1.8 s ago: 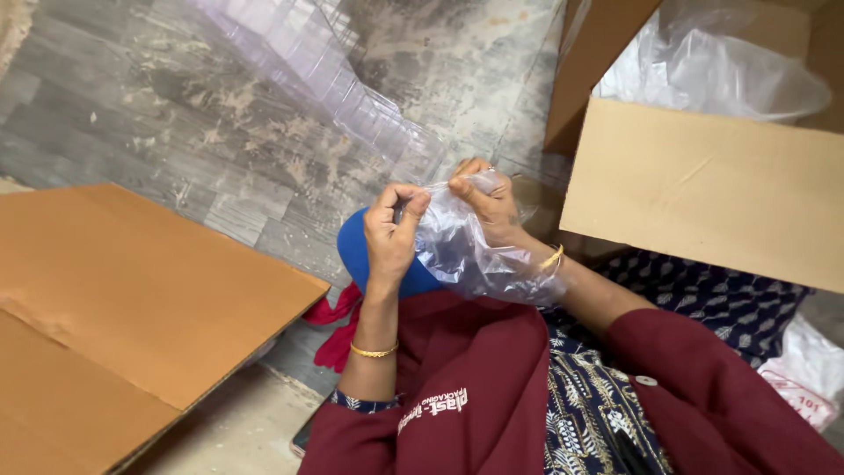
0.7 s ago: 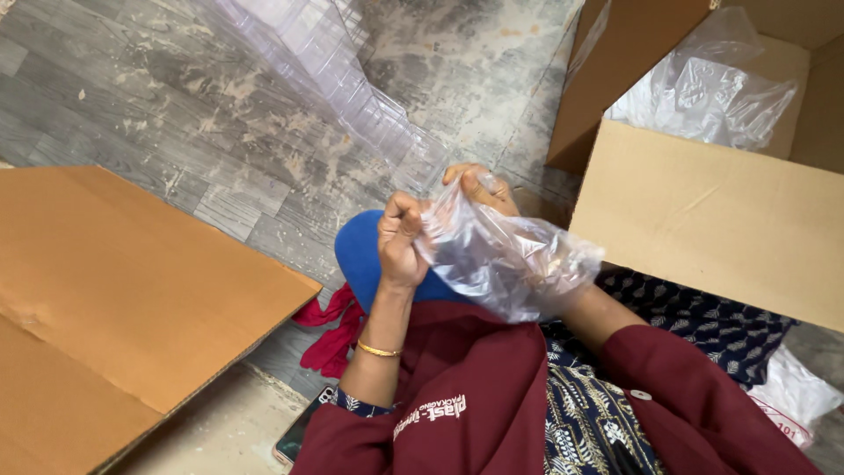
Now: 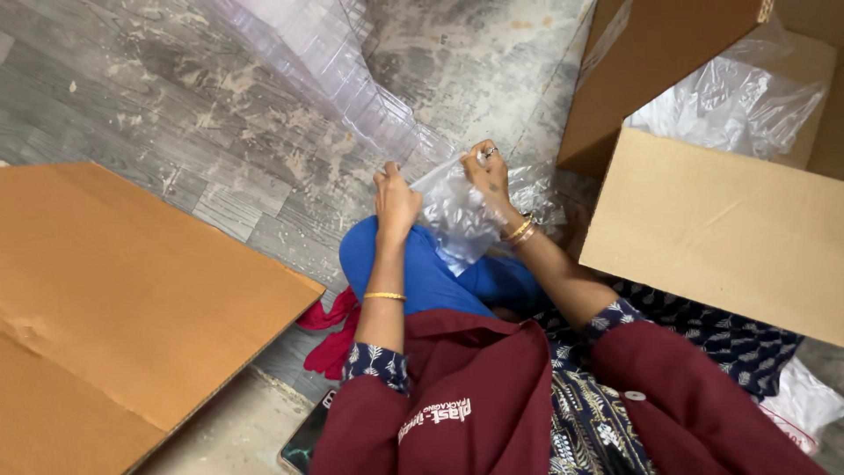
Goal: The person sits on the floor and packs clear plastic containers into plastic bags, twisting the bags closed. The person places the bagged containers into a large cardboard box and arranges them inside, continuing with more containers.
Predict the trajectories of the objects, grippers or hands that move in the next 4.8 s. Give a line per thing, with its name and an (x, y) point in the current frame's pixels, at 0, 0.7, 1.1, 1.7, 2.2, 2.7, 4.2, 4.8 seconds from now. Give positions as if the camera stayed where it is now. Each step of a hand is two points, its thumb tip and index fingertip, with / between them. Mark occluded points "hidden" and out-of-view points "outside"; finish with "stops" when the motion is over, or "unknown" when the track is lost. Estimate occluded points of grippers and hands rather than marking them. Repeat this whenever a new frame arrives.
clear plastic bag: (451, 211) (448, 195) (405, 255) (406, 300) (467, 256) (680, 49) (646, 96) (646, 96)
clear plastic container: (429, 156) (432, 168) (404, 248) (418, 317) (537, 278) (753, 40) hidden hidden
bunch of clear plastic bags: (527, 201) (519, 200) (514, 229) (484, 248) (475, 256) (467, 264) (495, 262) (495, 252)
left hand: (407, 189)/(395, 164) (404, 164)/(402, 153) (349, 246)/(351, 245) (351, 275)/(376, 281) (451, 273)/(459, 276) (650, 71)/(672, 61) (442, 200)/(446, 208) (449, 210)/(449, 213)
right hand: (462, 150)/(469, 152) (444, 141)/(444, 141) (415, 208)/(421, 226) (398, 243)/(395, 246) (429, 220)/(428, 210) (448, 222)/(442, 207) (471, 199)/(476, 189) (475, 196)/(469, 197)

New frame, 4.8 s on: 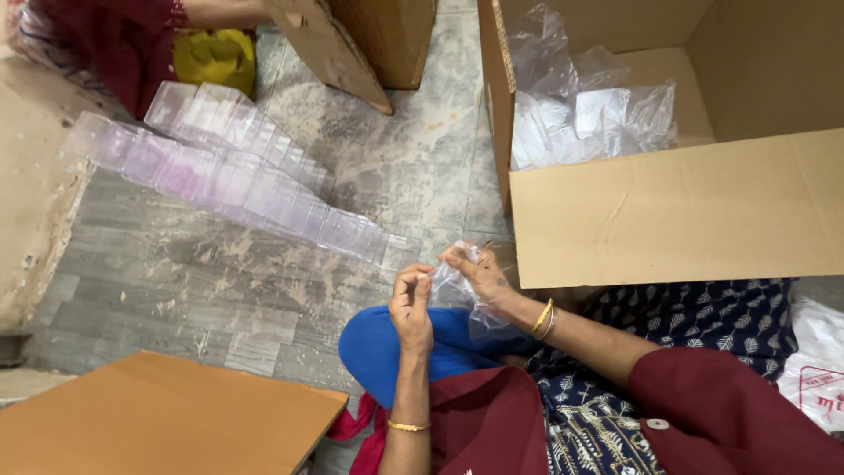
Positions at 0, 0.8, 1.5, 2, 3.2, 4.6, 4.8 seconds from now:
bunch of clear plastic bags: (485, 301) (474, 287) (469, 272) (457, 281) (472, 284) (482, 231) (490, 234)
clear plastic bag: (452, 274) (435, 282) (426, 272) (432, 268) (426, 286) (422, 257) (422, 254)
left hand: (424, 278)/(426, 280) (398, 281)/(405, 290) (393, 273)/(403, 274) (427, 272)/(430, 275) (401, 275)/(405, 284) (384, 265)/(376, 275) (378, 256)/(377, 253)
right hand: (449, 259)/(445, 262) (452, 266)/(454, 258) (448, 259)/(459, 247) (448, 249)/(453, 263) (444, 257)/(446, 264) (385, 223)/(398, 234) (402, 221)/(411, 227)

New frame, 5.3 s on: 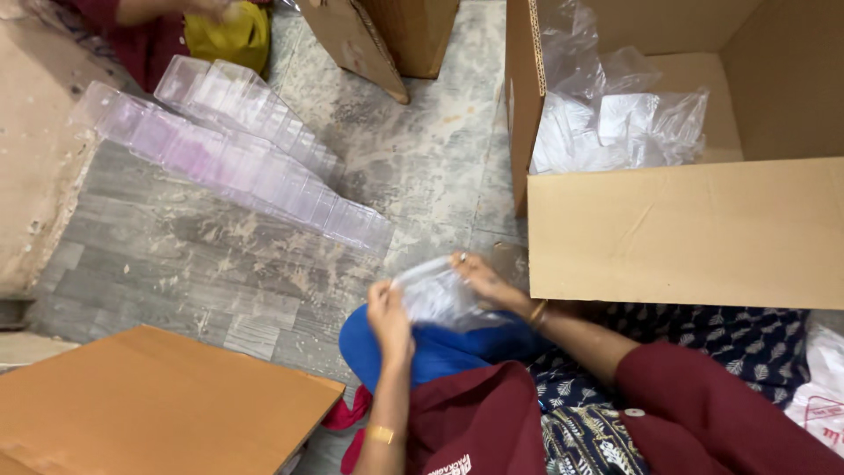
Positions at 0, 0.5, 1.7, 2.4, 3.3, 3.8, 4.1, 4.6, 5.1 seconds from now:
bunch of clear plastic bags: (494, 284) (491, 285) (473, 307) (438, 301) (461, 313) (464, 290) (482, 302) (476, 299) (469, 296)
clear plastic bag: (438, 294) (407, 337) (601, 72) stops
clear plastic container: (433, 288) (405, 325) (588, 88) stops
clear plastic bag: hidden hidden hidden (428, 302) (431, 317) (427, 297) (430, 301) (417, 289) (400, 278)
left hand: (397, 286)/(396, 285) (362, 325)/(359, 311) (506, 208)/(514, 197) (434, 317)/(438, 312) (425, 314)/(423, 308) (395, 292)/(402, 292) (426, 294)/(412, 283) (401, 269)/(407, 273) (354, 266)/(356, 267)
right hand: (443, 255)/(442, 273) (414, 298)/(415, 305) (447, 284)/(435, 279) (643, 428)/(537, 310) (423, 299)/(429, 297) (437, 272)/(435, 269) (441, 269)/(440, 263) (443, 250)/(441, 250) (435, 223)/(438, 235)

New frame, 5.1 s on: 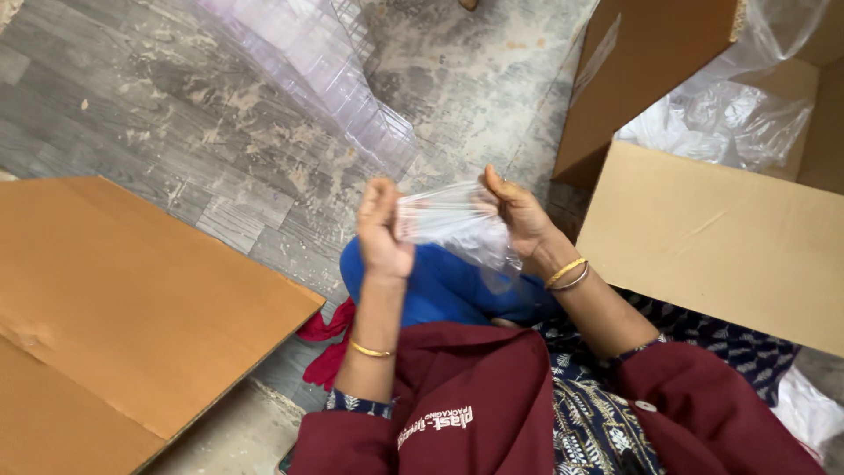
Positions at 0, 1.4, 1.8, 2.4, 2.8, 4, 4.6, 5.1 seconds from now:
clear plastic bag: (451, 222) (378, 300) (456, 334) (742, 145) (755, 102) stops
clear plastic container: (393, 145) (367, 281) (439, 331) (726, 140) (733, 115) hidden hidden hidden
clear plastic bag: hidden hidden hidden (466, 232) (473, 219) (471, 224) (454, 211) (455, 230)
left hand: (391, 190)/(391, 192) (326, 271)/(321, 267) (421, 287)/(437, 279) (661, 131)/(672, 117) (488, 177)/(485, 154) (432, 216)/(432, 217) (430, 213)/(414, 193) (404, 215)/(413, 222)
right hand: (489, 168)/(488, 183) (384, 235)/(391, 251) (407, 235)/(407, 239) (477, 215)/(458, 195) (468, 199)/(463, 193) (461, 203)/(464, 193) (463, 193)/(466, 182) (481, 182)/(474, 202)

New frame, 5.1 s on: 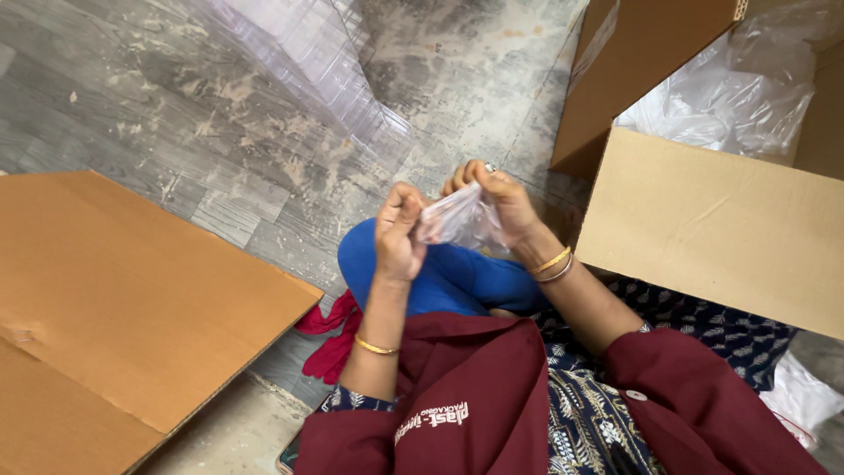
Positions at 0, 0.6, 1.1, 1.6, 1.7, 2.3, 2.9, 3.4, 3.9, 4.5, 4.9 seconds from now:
clear plastic bag: (459, 218) (397, 207) (418, 156) (393, 137) (393, 134) (377, 284) (430, 287) (514, 249) (806, 150) (765, 157) (765, 157)
clear plastic container: (388, 136) (388, 136) (388, 136) (387, 134) (381, 122) (367, 275) (422, 290) (467, 244) (673, 114) hidden hidden
left hand: (408, 203)/(416, 210) (338, 181)/(335, 176) (380, 155)/(366, 146) (359, 134)/(362, 125) (356, 128)/(354, 124) (325, 278)/(322, 273) (395, 271)/(397, 248) (466, 249)/(473, 250) (671, 104)/(681, 103) (624, 167)/(634, 153) (575, 196)/(573, 169)
right hand: (484, 169)/(477, 189) (418, 195)/(412, 196) (438, 129)/(450, 122) (396, 102)/(396, 102) (402, 98)/(407, 98) (384, 234)/(387, 237) (388, 210)/(391, 218) (620, 417)/(623, 412) outside outside outside

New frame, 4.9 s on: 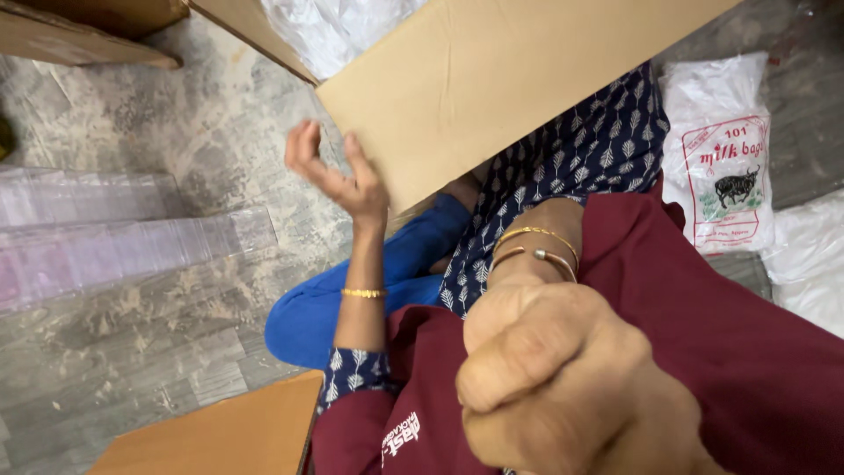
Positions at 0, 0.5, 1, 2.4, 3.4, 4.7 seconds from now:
left hand: (349, 139)/(316, 127) (361, 198)/(337, 191) (361, 193)/(338, 188) (366, 181)/(342, 176) (386, 177)/(368, 168) (414, 191)/(405, 179)
right hand: (552, 408)/(561, 415) (563, 454)/(571, 452) (578, 451)/(584, 471) outside (505, 187)/(513, 159) (769, 474)/outside

